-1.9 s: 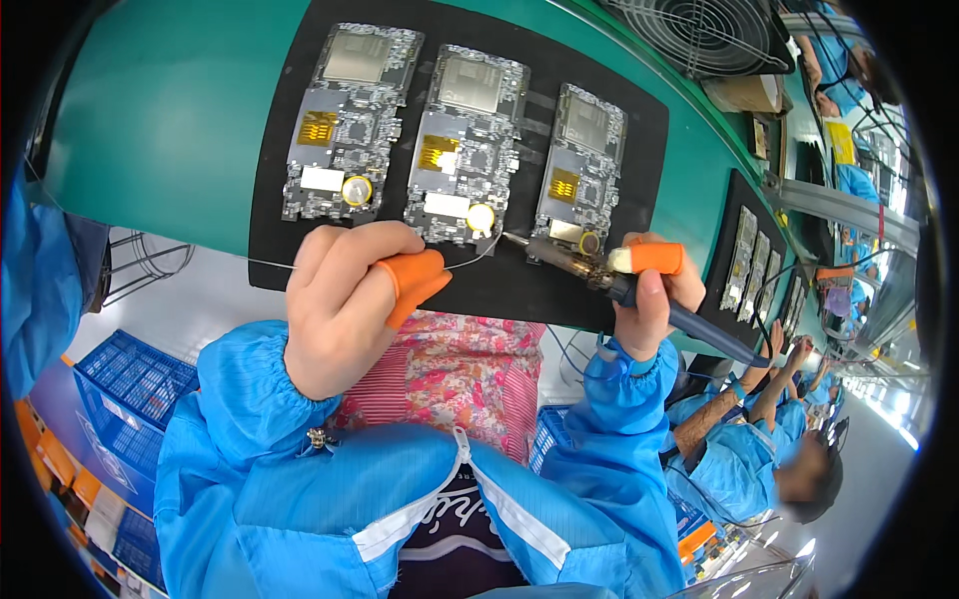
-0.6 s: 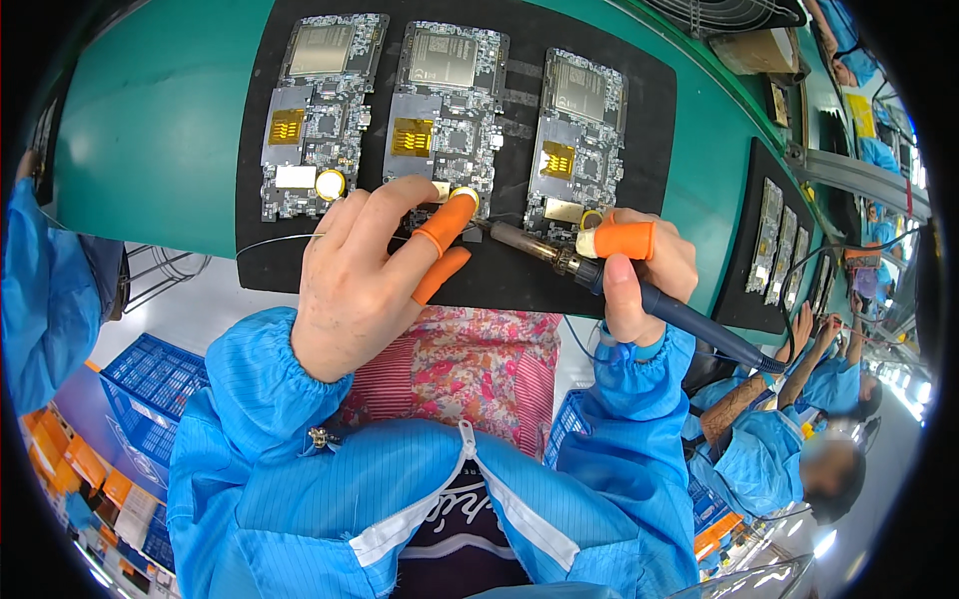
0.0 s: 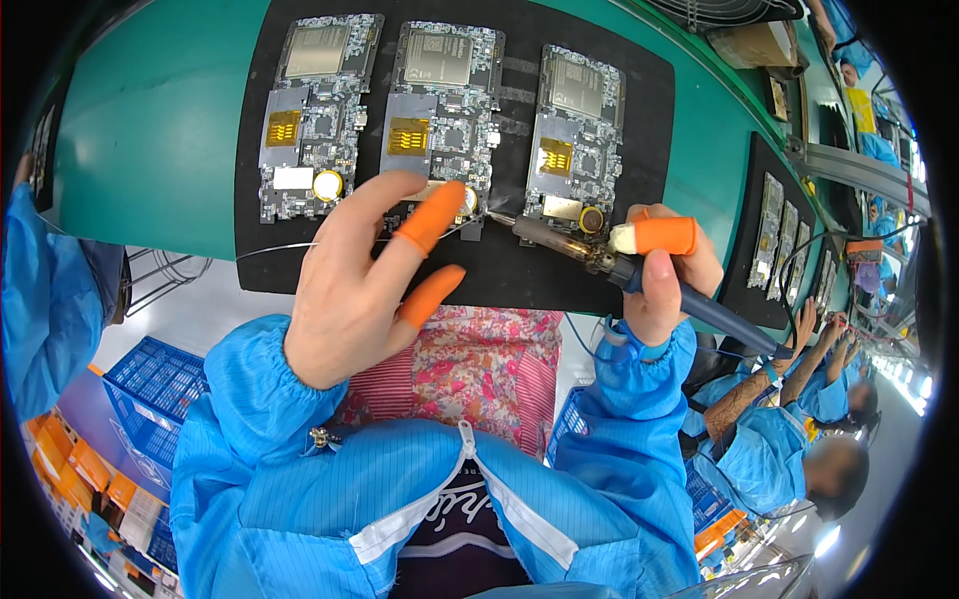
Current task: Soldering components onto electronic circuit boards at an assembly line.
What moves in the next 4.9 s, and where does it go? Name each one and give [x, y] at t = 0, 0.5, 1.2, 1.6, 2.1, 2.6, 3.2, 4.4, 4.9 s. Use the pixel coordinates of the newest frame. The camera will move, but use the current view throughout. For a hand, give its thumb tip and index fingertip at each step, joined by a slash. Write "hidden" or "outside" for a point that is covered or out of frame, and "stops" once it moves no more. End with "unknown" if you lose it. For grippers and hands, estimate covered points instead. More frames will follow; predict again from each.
soldering iron with dark blue handle: [632, 274] [611, 286] [600, 285] [643, 284] [607, 283] [603, 285] [690, 290] [683, 298] [682, 298]
thin solder wire: [382, 241] [411, 256] [435, 237] [388, 235] [404, 245] [424, 238] [437, 260] [552, 252] [510, 264]
left hand: [426, 261]/[440, 212] [397, 265]/[389, 246] [406, 254]/[405, 241] [358, 248]/[362, 222] [387, 256]/[388, 239] [402, 249]/[405, 231] [408, 264]/[412, 247] [521, 267]/[536, 250] [516, 268]/[537, 241]
right hand: [642, 267]/[629, 229] [603, 263]/[600, 243] [589, 261]/[588, 240] [655, 263]/[644, 237] [592, 255]/[590, 237] [585, 258]/[583, 240] [714, 276]/[692, 242] [685, 279]/[677, 254] [686, 281]/[681, 260]

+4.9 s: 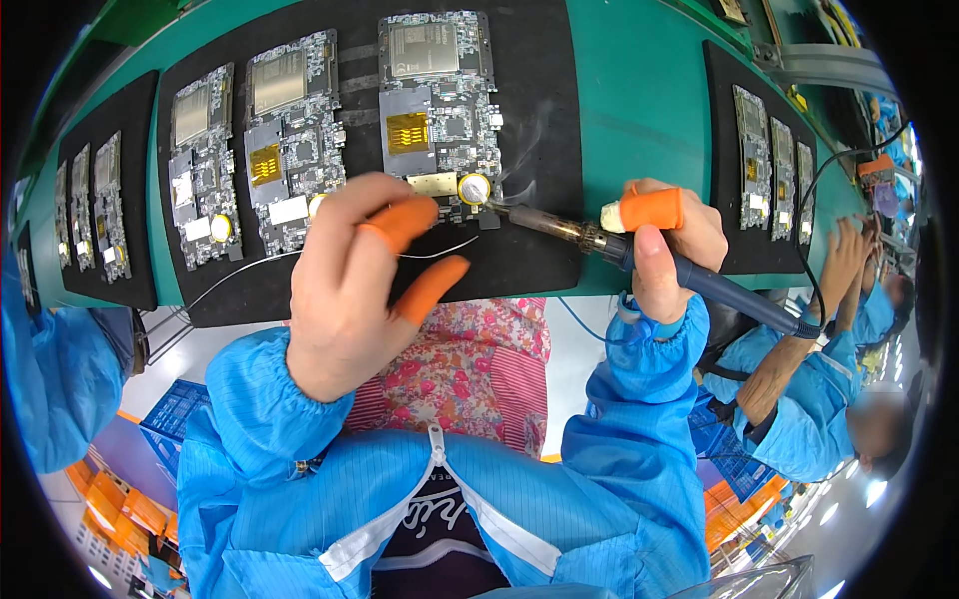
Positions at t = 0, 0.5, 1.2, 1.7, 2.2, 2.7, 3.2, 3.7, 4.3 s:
soldering iron with dark blue handle: [637, 256] [632, 262] [617, 263] [682, 253] [685, 244] [628, 261] [501, 267] [507, 264] [645, 298]
thin solder wire: [408, 256] [444, 242] [308, 246] [205, 314] [261, 278] [258, 301] hidden hidden hidden
black foam mat with three circuit boards: [342, 148] [342, 148] [342, 148] [342, 148] [342, 148] [342, 148] [342, 148] [342, 148] [372, 149]
left hand: [425, 258]/[422, 227] [423, 272]/[420, 246] [440, 241]/[443, 220] [300, 293]/[283, 280] [341, 274]/[338, 265] [340, 301]/[333, 300] [227, 345]/[199, 333] [215, 335]/[170, 310] [242, 323]/[210, 272]
right hand: [637, 234]/[629, 209] [634, 243]/[624, 212] [620, 245]/[614, 218] [711, 242]/[687, 196] [724, 237]/[700, 201] [652, 245]/[631, 202] [486, 241]/[481, 216] [485, 236]/[483, 216] [643, 285]/[641, 238]

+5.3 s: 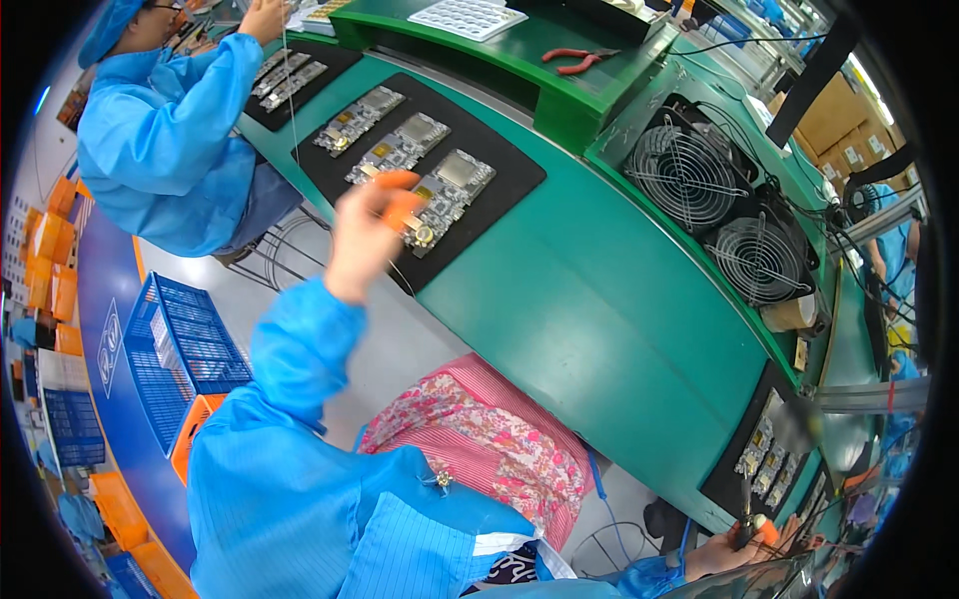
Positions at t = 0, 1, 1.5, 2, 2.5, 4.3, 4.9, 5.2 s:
soldering iron with dark blue handle: [745, 527] [729, 509] [700, 484] [651, 413] [643, 406] [633, 406] stops
thin solder wire: [399, 276] hidden hidden [517, 336] [523, 357] [547, 356] [530, 358] [539, 356]
black foam mat with three circuit boards: [412, 162] [559, 300] [618, 341] stops
left hand: [415, 207]/[416, 182] [425, 297]/[409, 246] [470, 337]/[465, 296] [509, 340]/[536, 323] [515, 359]/[522, 335] [525, 362]/[530, 351] [517, 362]/[527, 344] [519, 357]/[530, 343]
right hand: [750, 535]/[765, 534] [748, 505]/[748, 488] [720, 477]/[719, 458] [647, 392]/[647, 384] [643, 390]/[642, 381] [629, 392]/[629, 382] stops

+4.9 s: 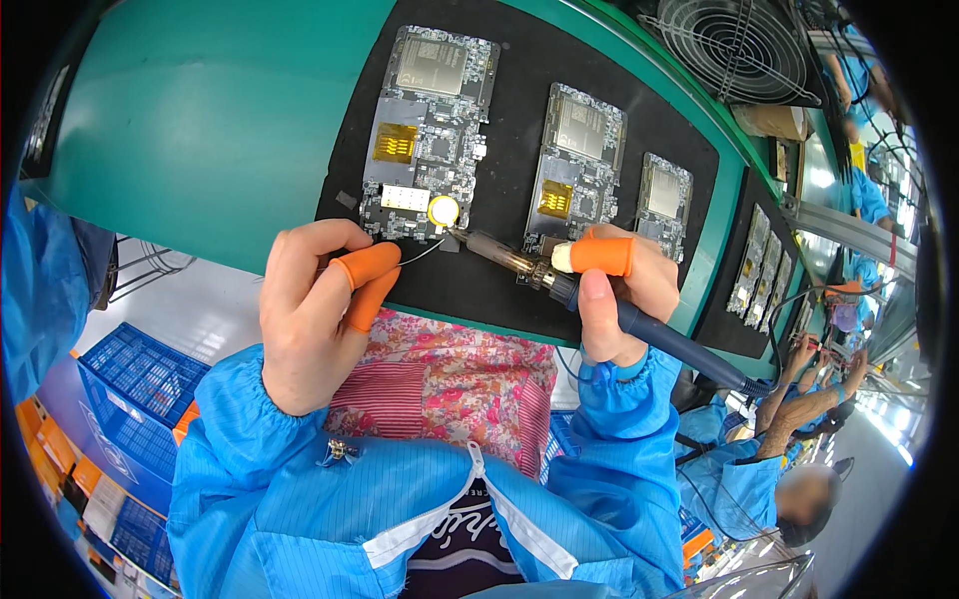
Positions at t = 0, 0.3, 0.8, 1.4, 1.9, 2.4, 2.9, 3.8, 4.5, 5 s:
soldering iron with dark blue handle: [590, 299] [590, 301] [600, 302] [583, 301] [582, 306] [747, 290] [688, 298] [611, 331] stops
thin solder wire: [402, 264] [415, 253] [384, 266] [406, 249] [410, 258] [313, 275] [399, 288] [416, 296] [466, 288] [466, 282]
black foam mat with three circuit boards: [536, 165] [536, 165] [536, 165] [536, 165] [536, 165] [538, 164] [452, 154] [459, 163] stops
left hand: [385, 275]/[382, 252] [387, 263]/[388, 246] [369, 281]/[358, 263] [386, 265]/[379, 248] [400, 278]/[385, 249] [347, 269]/[307, 244] [386, 294]/[374, 282] [403, 302]/[396, 291] [433, 291]/[428, 293] [429, 294]/[432, 298]
right hand: [582, 276]/[581, 254] [580, 275]/[579, 256] [597, 286]/[587, 249] [569, 277]/[569, 254] [573, 284]/[572, 256] [768, 293]/[754, 268] [725, 298]/[702, 276] [608, 309]/[601, 286] [602, 307]/[603, 289] [609, 314]/[604, 286]

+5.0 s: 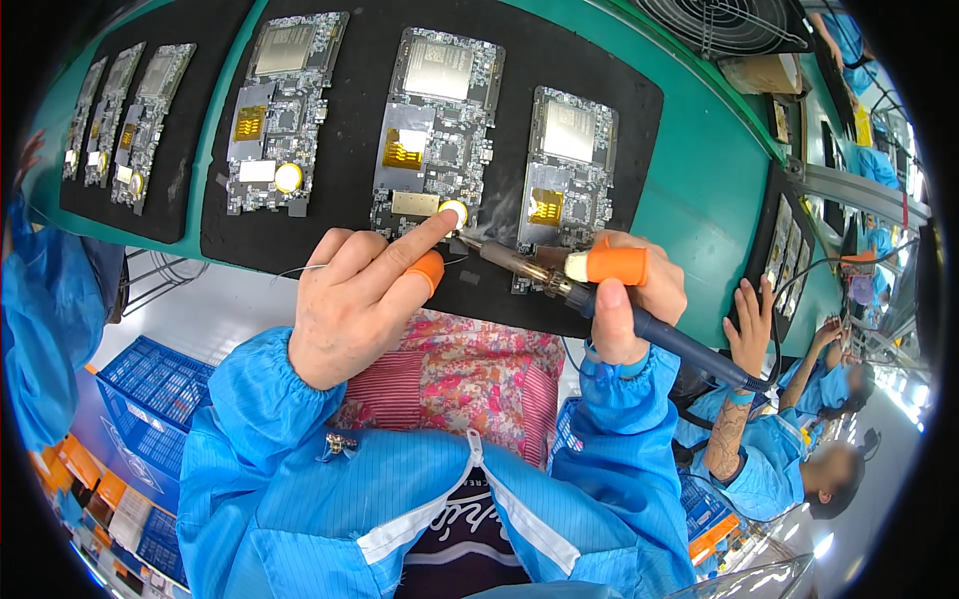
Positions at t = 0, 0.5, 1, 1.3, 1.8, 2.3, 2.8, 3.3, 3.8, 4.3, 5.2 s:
soldering iron with dark blue handle: [602, 308] [610, 312] [583, 309] [582, 310] [608, 316] [686, 311] [680, 327] [674, 326] [671, 325] stops
thin solder wire: [447, 264] [398, 276] [412, 259] [414, 257] [363, 275] [499, 304] [517, 302] [532, 292] [542, 285] [493, 301] [522, 291]
left hand: [411, 279]/[412, 282] [388, 280]/[386, 260] [390, 273]/[383, 257] [401, 272]/[392, 257] [384, 276]/[371, 244] [471, 311]/[473, 292] [498, 311]/[500, 299] [500, 304]/[504, 295] [507, 298]/[525, 283] [487, 307]/[495, 286] [493, 304]/[503, 287]
right hand: [593, 285]/[590, 257] [614, 291]/[606, 264] [575, 284]/[574, 258] [571, 284]/[572, 263] [604, 292]/[599, 266] [709, 303]/[689, 273] [685, 318]/[669, 296] [676, 313]/[663, 294] [675, 318]/[660, 294] [677, 318]/[663, 294] [665, 316]/[656, 293]

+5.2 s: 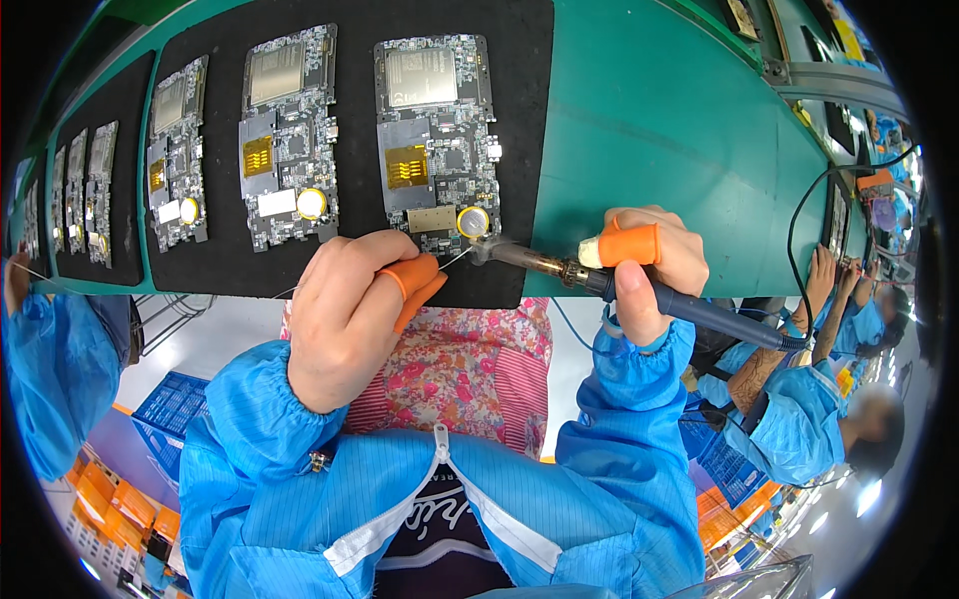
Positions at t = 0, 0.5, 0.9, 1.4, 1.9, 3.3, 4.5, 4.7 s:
soldering iron with dark blue handle: [623, 288] [625, 288] [677, 268] [687, 252] [680, 255] [765, 337] [759, 244] [739, 273]
thin solder wire: [441, 268] [452, 275] [193, 316] [178, 294] [257, 297] hidden hidden hidden
black foam mat with three circuit boards: [312, 142] [312, 142] [312, 142] [312, 142] [312, 142] [587, 128] [870, 401] [870, 401]
left hand: [415, 288]/[410, 268] [421, 294]/[418, 272] [275, 317]/[254, 299] [239, 265]/[228, 276] [244, 265]/[231, 264] [378, 258]/[341, 213] [178, 256]/[150, 275] [161, 254]/[159, 268]
right hand: [617, 270]/[605, 243] [623, 276]/[612, 249] [706, 263]/[686, 223] [719, 238]/[691, 213] [717, 242]/[683, 209] [788, 343]/[802, 300] [799, 258]/[782, 237] [753, 272]/[767, 245]

